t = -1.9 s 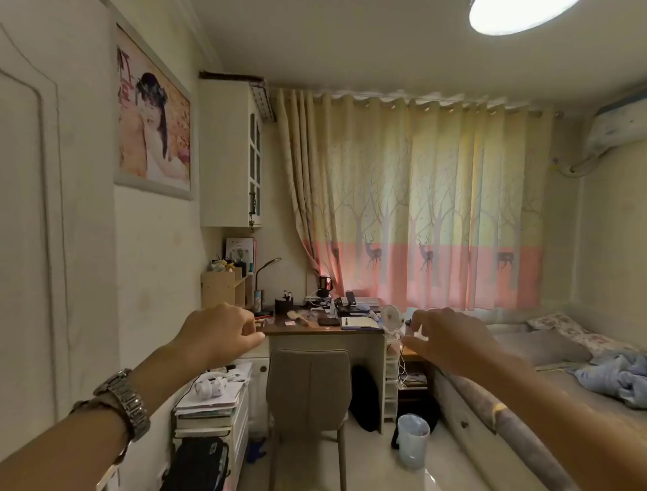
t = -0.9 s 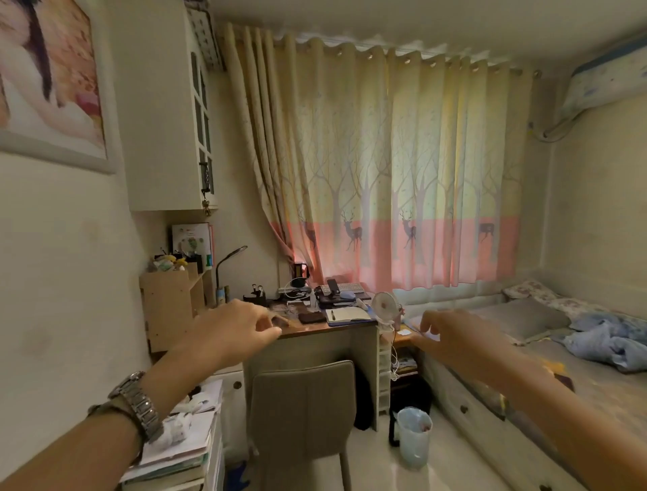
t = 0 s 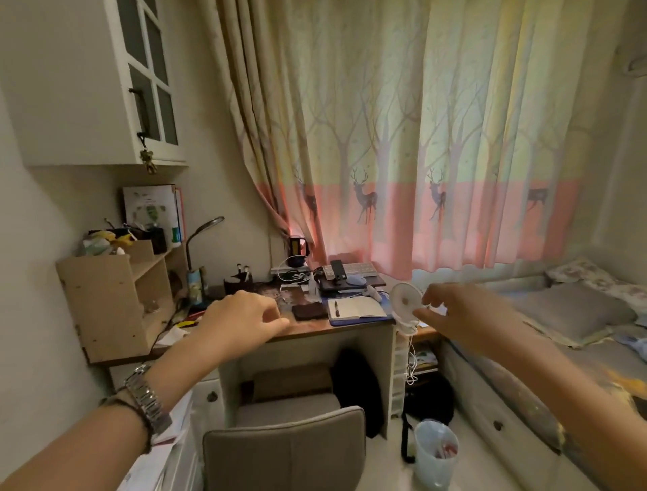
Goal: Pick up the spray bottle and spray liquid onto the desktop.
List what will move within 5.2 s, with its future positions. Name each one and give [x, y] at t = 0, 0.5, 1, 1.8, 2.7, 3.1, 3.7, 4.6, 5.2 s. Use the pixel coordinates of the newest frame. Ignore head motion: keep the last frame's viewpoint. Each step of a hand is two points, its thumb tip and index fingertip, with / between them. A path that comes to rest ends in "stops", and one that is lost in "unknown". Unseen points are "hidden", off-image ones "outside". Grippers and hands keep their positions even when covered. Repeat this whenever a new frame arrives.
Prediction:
left hand: [295, 317]/[284, 319] [330, 268]/[325, 271] [368, 263]/[362, 266] [341, 264]/[336, 268] [315, 257]/[311, 260] [301, 255]/[296, 259] [275, 266]/[271, 270] [270, 292]/[267, 293] [287, 289]/[284, 289]
right hand: [413, 302]/[419, 298] [397, 268]/[405, 266] [415, 262]/[421, 260] [371, 258]/[372, 257] [343, 251]/[341, 250] [333, 249]/[332, 248] [285, 263]/[285, 263] [286, 293]/[289, 291] [302, 284]/[304, 277]

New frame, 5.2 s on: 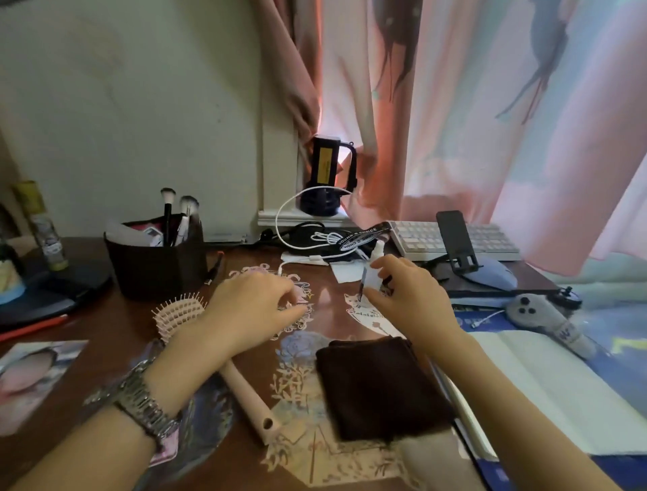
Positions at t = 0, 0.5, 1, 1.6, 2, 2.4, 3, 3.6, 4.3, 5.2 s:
small clear spray bottle: [372, 273] [373, 274] [372, 271] [340, 291] [339, 326] [353, 331] [350, 336] [321, 376] [293, 418] [297, 421]
left hand: [311, 302]/[299, 298] [315, 318]/[303, 317] [302, 322]/[288, 323] [236, 324]/[227, 326] [219, 340]/[217, 338] [214, 349]/[211, 341] [202, 352]/[202, 344] [135, 413]/[139, 406] [82, 473]/[84, 450] [84, 476]/[84, 451]
right hand: [364, 284]/[369, 260] [372, 269]/[379, 237] [369, 258]/[375, 243] [328, 291]/[324, 247] [320, 331]/[314, 285] [337, 331]/[333, 292] [330, 336]/[331, 297] [294, 385]/[287, 331] [268, 433]/[259, 381] [273, 438]/[261, 383]

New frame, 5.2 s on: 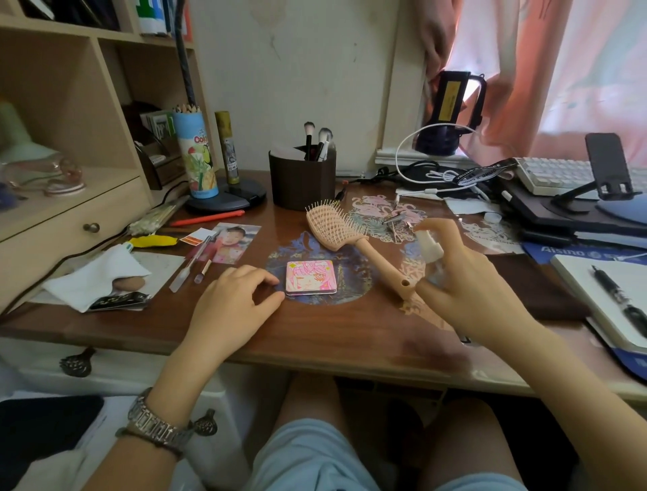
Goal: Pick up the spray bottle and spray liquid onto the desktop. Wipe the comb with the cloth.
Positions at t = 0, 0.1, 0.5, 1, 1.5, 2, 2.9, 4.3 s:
small clear spray bottle: [437, 273] [445, 267] [485, 231] [478, 209] [452, 194] [442, 195] [445, 188] [445, 188]
dark brown cloth: [534, 286] [534, 286] [534, 286] [534, 286] [534, 286] [534, 286] [534, 286] [490, 252]
left hand: [283, 286]/[279, 276] [284, 287]/[279, 277] [304, 256]/[300, 250] [390, 217]/[384, 216] [402, 231]/[396, 232] [400, 232]/[395, 234] [394, 238]/[397, 236] [397, 268]/[402, 254]
right hand: [418, 279]/[416, 232] [428, 271]/[425, 222] [466, 223]/[475, 177] [466, 197]/[476, 157] [445, 186]/[459, 155] [430, 191]/[449, 158] [466, 172]/[481, 147] [477, 264]/[467, 252]

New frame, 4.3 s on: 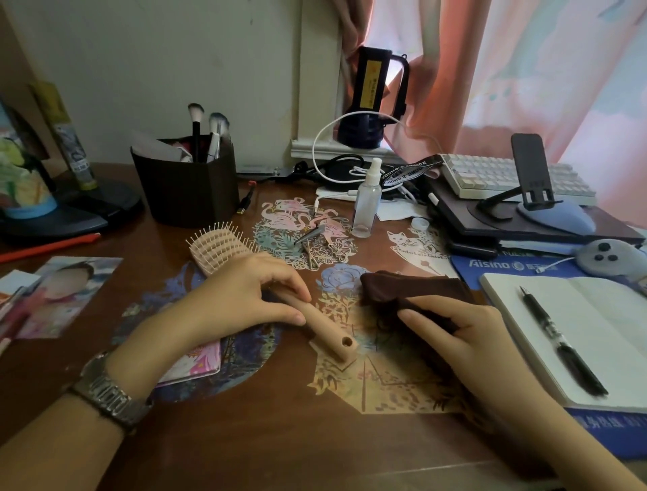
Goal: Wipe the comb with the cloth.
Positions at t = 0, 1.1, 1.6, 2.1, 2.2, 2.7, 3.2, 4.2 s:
beige vented hairbrush (comb): [262, 283] [306, 283] [320, 289] [327, 292] [327, 292] [329, 293] [327, 293] [319, 296]
dark brown cloth: [420, 302] [409, 306] [408, 309] [388, 302] [384, 302] [408, 309] [428, 314] [466, 312]
left hand: [307, 320]/[313, 301] [301, 307]/[309, 263] [320, 311]/[326, 272] [328, 317]/[332, 274] [328, 316]/[332, 274] [326, 314]/[327, 278] [322, 316]/[324, 279] [259, 304]/[278, 249]
right hand: [405, 317]/[393, 299] [392, 327]/[380, 292] [392, 324]/[380, 291] [364, 316]/[356, 288] [360, 314]/[351, 287] [391, 325]/[379, 292] [418, 338]/[403, 304] [347, 302]/[340, 291]

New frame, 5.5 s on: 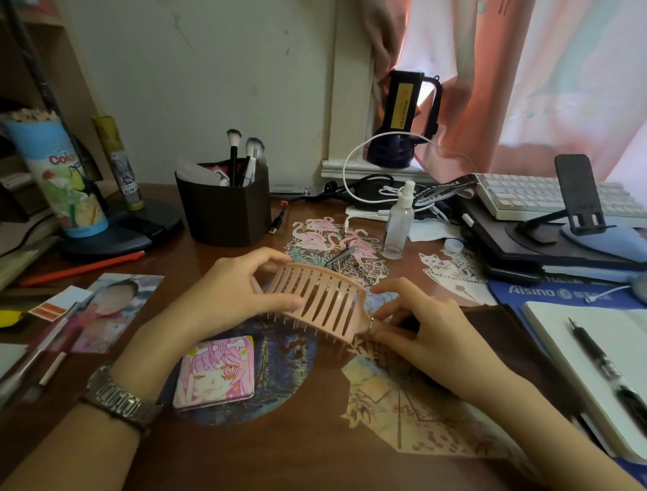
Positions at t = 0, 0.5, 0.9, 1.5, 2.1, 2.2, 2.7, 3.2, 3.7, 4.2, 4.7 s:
beige vented hairbrush (comb): [351, 313] [350, 320] [357, 321] [349, 319] [358, 325] stops
dark brown cloth: [511, 349] [466, 355] [467, 347] [405, 332] [414, 334] [421, 336] [452, 343] [452, 341] [434, 329] [431, 325] [413, 303]
left hand: [304, 301]/[297, 254] [310, 315]/[303, 261] [315, 313]/[305, 267] [313, 318]/[306, 271] [315, 329]/[312, 282] [317, 328]/[313, 282] [315, 326]/[312, 275] stops
right hand: [369, 333]/[369, 293] [417, 332]/[404, 304] [473, 382]/[449, 337] [396, 355]/[382, 319] [407, 356]/[391, 324] [417, 359]/[401, 325] [443, 376]/[431, 330] [453, 374]/[447, 362] [419, 334]/[410, 316] [406, 340]/[391, 325] [417, 287]/[411, 269]

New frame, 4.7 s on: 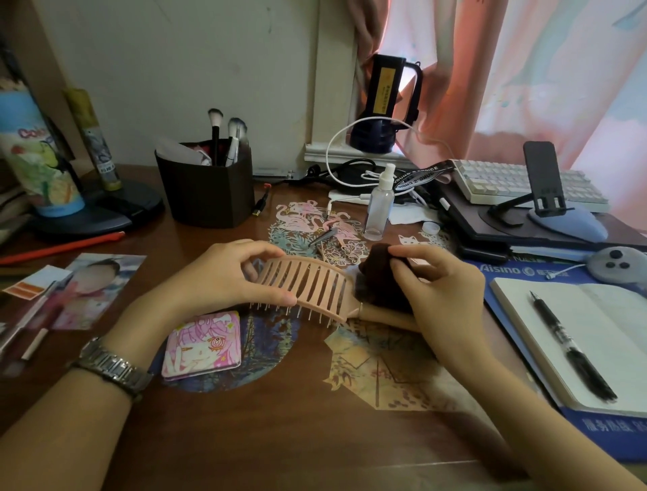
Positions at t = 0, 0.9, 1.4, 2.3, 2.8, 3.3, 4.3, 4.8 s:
beige vented hairbrush (comb): [341, 301] [351, 318] [351, 321] [355, 324] [353, 323] [344, 321] [345, 321] [355, 322]
dark brown cloth: [392, 278] [373, 302] [371, 298] [347, 290] [345, 290] [315, 284] [321, 284] [358, 294]
left hand: [298, 300]/[294, 254] [327, 310]/[322, 263] [321, 314]/[321, 268] [322, 317]/[316, 268] [313, 315]/[313, 261] [311, 318]/[313, 261] [317, 320]/[313, 255] [317, 319]/[301, 266]
right hand: [395, 262]/[390, 246] [368, 294]/[349, 276] [383, 330]/[358, 302] [362, 316]/[338, 295] [367, 310]/[339, 304] [328, 295]/[307, 299] [336, 299]/[315, 303] [383, 310]/[352, 310]

